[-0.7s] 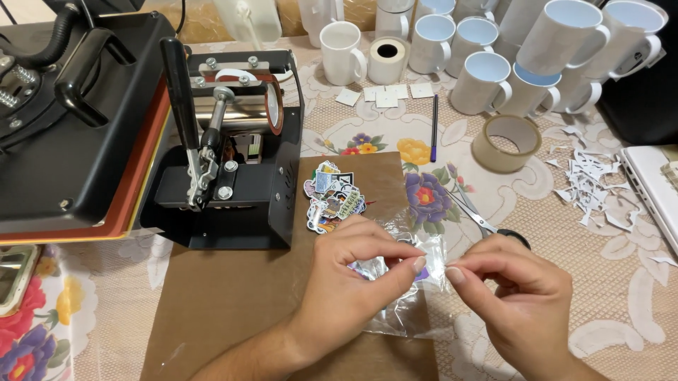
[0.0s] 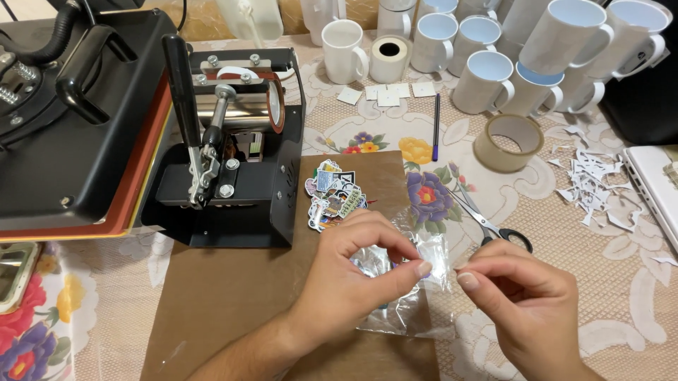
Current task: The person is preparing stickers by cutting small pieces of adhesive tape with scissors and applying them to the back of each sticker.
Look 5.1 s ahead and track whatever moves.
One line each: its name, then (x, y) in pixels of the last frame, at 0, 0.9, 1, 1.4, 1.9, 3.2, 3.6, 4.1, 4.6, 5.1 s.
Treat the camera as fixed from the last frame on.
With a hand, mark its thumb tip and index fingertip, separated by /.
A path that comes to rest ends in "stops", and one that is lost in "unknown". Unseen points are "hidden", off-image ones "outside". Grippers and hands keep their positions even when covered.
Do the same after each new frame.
black-handled scissors: (484, 224) (484, 224) (484, 224) (485, 225) (445, 300) (438, 294) (454, 294) (452, 283) (446, 276) (466, 219)
small piece of clear tape: (443, 270) (422, 255) (422, 255) (422, 256) (433, 255) (431, 260) (428, 261) (411, 245) (410, 246) (338, 214)
left hand: (427, 266)/(418, 263) (418, 254)/(412, 254) (417, 257)/(413, 253) (418, 257)/(413, 253) (421, 263)/(422, 254) (422, 264)/(421, 257) (421, 262)/(419, 259) (405, 249)/(400, 203) (403, 247)/(389, 193) (334, 217)/(282, 162)
right hand: (462, 279)/(460, 276) (482, 249)/(490, 212) (487, 256)/(494, 222) (496, 253)/(501, 224) (415, 346)/(426, 309) (409, 330)/(432, 334) (426, 310)/(442, 321) (496, 284)/(485, 281) (475, 281)/(474, 271) (471, 237)/(460, 207)

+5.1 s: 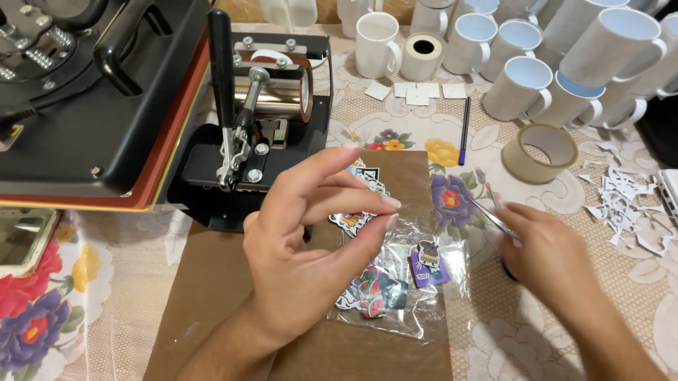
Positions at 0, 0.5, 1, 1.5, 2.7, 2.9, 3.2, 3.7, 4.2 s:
small piece of clear tape: (398, 213) (372, 209) (440, 220) (437, 212) (441, 224) hidden hidden hidden hidden
white-backed sticker with green lettering: hidden hidden (446, 194) (447, 209) (450, 223) (471, 230) (433, 273) (456, 264) (456, 264)
left hand: (389, 216)/(348, 153) (367, 213)/(323, 151) (434, 226)/(411, 164) (434, 217)/(402, 158) (441, 224)/(378, 143) (419, 204)/(397, 161) (431, 233)/(436, 224) (452, 261)/(459, 278) (446, 269)/(463, 285)
right hand: (496, 246)/(488, 215) (395, 214)/(400, 222) (457, 206)/(449, 195) (457, 231)/(437, 209) (459, 250)/(445, 229) (476, 256)/(464, 235) (454, 285)/(440, 257) (495, 280)/(489, 297) (496, 294)/(488, 303)

